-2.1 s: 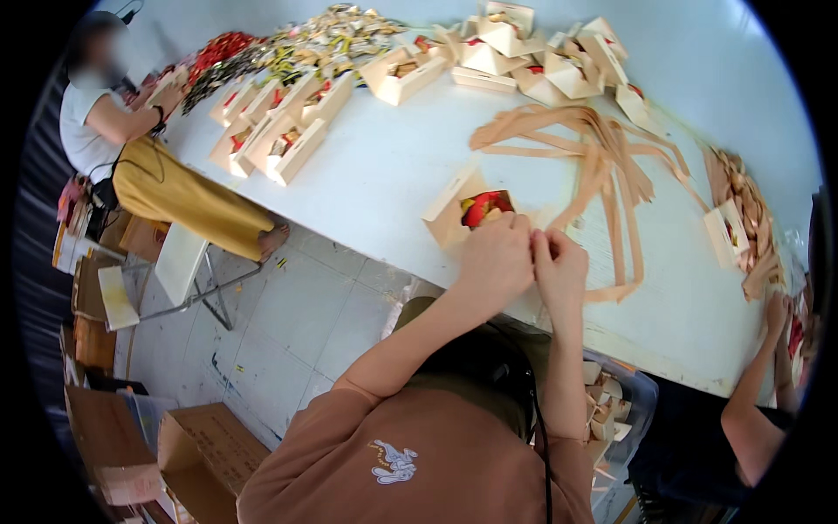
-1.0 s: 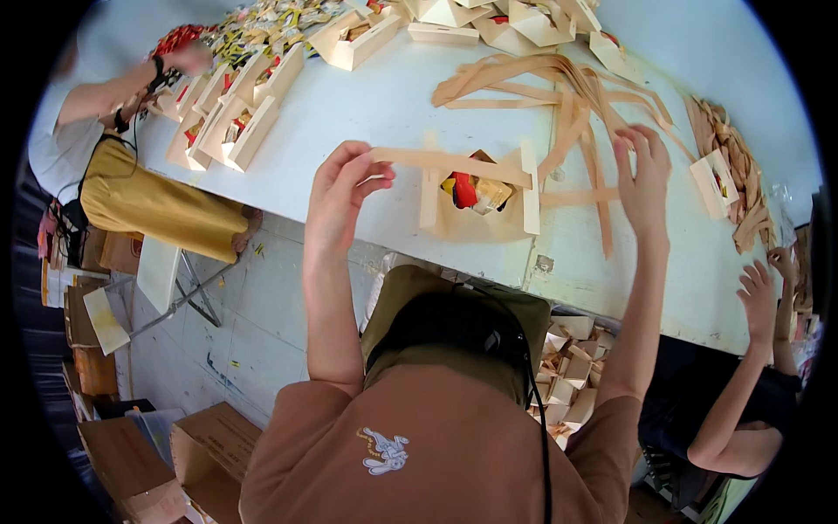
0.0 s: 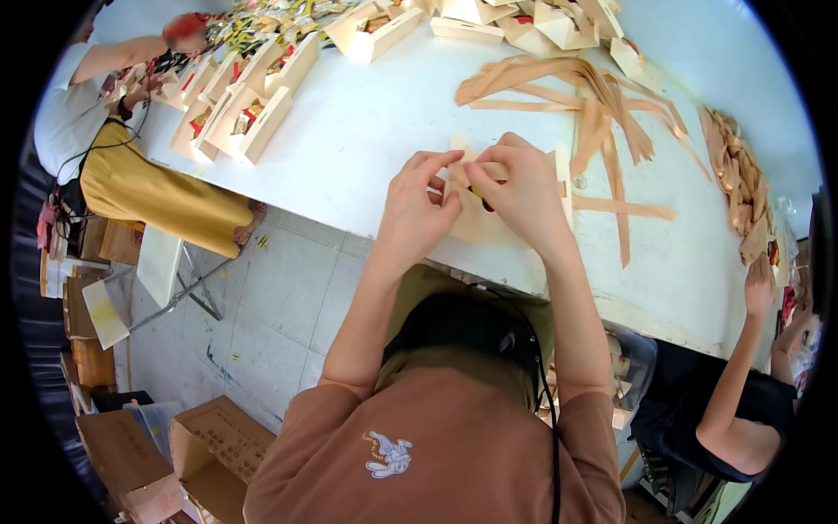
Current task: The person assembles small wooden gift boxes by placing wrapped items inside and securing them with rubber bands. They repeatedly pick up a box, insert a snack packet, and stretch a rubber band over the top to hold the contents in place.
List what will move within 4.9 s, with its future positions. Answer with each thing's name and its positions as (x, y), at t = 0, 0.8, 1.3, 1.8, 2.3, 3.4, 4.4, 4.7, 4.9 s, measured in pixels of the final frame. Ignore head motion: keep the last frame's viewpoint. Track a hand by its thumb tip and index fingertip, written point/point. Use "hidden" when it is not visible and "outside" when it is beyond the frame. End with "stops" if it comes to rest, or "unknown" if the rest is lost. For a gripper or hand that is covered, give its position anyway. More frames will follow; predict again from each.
cream gift box with snacks: (504, 196) (502, 194) (502, 194) (503, 193) (503, 192) (502, 197) (506, 198) (518, 202) (497, 213)
tan ribbon: (504, 173) (495, 170) (496, 171) (492, 168) (491, 168) (548, 190) (505, 188) (517, 189) (499, 194)
left hand: (451, 193)/(462, 155) (450, 193)/(459, 153) (452, 191)/(458, 154) (451, 191)/(458, 154) (450, 192)/(457, 153) (440, 188)/(437, 162) (432, 180)/(422, 194) (366, 133)/(384, 146) (466, 127)/(483, 128)
right hand: (468, 166)/(474, 170) (472, 170)/(477, 170) (471, 165)/(478, 168) (466, 164)/(479, 165) (462, 168)/(470, 170) (449, 179)/(460, 178) (555, 184)/(565, 176) (597, 191)/(597, 173) (598, 178)/(595, 152)

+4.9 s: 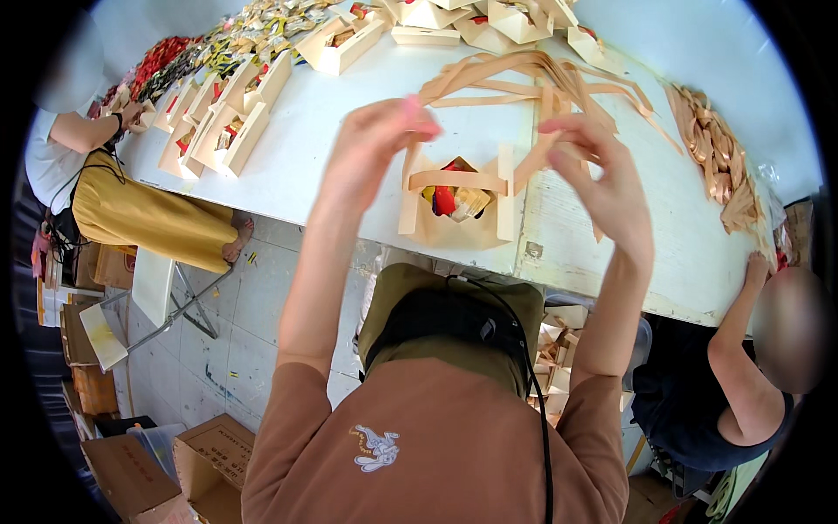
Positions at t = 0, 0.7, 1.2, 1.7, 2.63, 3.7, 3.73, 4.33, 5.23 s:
cream gift box with snacks: (457, 196) (469, 210) (485, 219) (478, 212) (475, 207) (475, 212) (475, 211) (495, 232) (508, 240)
tan ribbon: (457, 179) (468, 150) (505, 199) (477, 204) (466, 186) (477, 204) (478, 204) (491, 200) (519, 200)
left hand: (420, 121)/(438, 122) (484, 151)/(488, 144) (496, 178)/(483, 188) (460, 207)/(449, 190) (473, 209)/(464, 194) (445, 214)/(451, 212) (449, 212)/(458, 206) (495, 209)/(477, 188) (514, 206)/(496, 196)
right hand: (551, 155)/(545, 132) (504, 156)/(497, 166) (515, 136)/(502, 155) (470, 251)/(525, 182) (442, 265)/(490, 180) (514, 220)/(510, 201) (515, 219)/(510, 201) (486, 191)/(498, 189) (531, 202)/(539, 200)

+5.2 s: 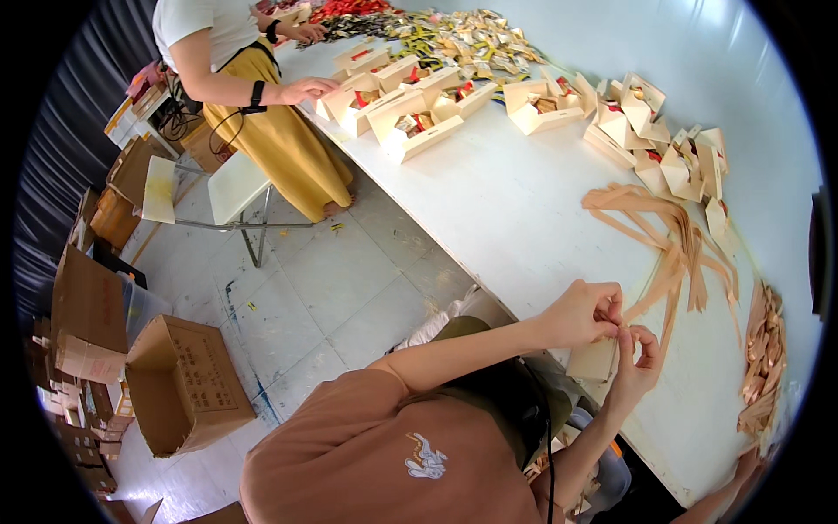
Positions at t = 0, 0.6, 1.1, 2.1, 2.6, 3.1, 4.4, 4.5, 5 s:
cream gift box with snacks: (593, 354) (596, 350) (598, 358) (603, 513) hidden hidden hidden hidden hidden
cream gift box with snacks: (415, 127) (415, 127) (415, 127) (415, 127) (483, 207) (559, 247) (569, 258) (566, 260) (568, 284)
tan ribbon: (655, 288) (655, 288) (655, 288) (655, 288) (655, 288) (657, 294) (644, 308) stops
left hand: (614, 331)/(607, 316) (612, 325)/(602, 309) (609, 333)/(607, 326) (469, 161)/(475, 137) (493, 241)/(506, 226) (577, 295)/(588, 286) (589, 293)/(593, 284) (594, 305)/(599, 293) (605, 323)/(616, 306)
right hand: (624, 333)/(630, 335) (638, 331)/(635, 336) (646, 344)/(637, 348) outside (643, 395)/(649, 383) (623, 318)/(627, 322) (598, 296)/(586, 302) (606, 297)/(594, 308) (616, 308)/(608, 323)

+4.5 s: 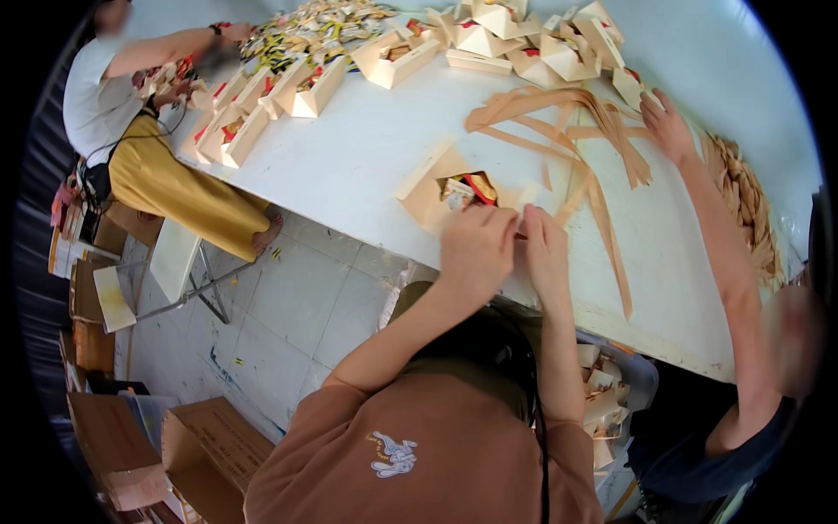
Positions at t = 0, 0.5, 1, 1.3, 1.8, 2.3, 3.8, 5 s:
cream gift box with snacks: (461, 193) (471, 214) (516, 222) (519, 212) (524, 216) (524, 215) (519, 234) (540, 255)
tan ribbon: (570, 206) (566, 205) (511, 203) (504, 188) (501, 197) (499, 195) (528, 225) (547, 196)
left hand: (512, 224)/(511, 210) (533, 237)/(536, 215) (457, 186)/(455, 173) (479, 184)/(476, 175) (472, 213)/(485, 182) (476, 216)/(483, 180) (420, 145)/(434, 165) (544, 202)/(536, 204)
right hand: (526, 210)/(520, 226) (542, 217)/(542, 235) (582, 220)/(588, 219) (491, 186)/(497, 182) (488, 196)/(494, 202) (486, 195)/(492, 202) (630, 217)/(627, 234) (589, 251)/(565, 249)

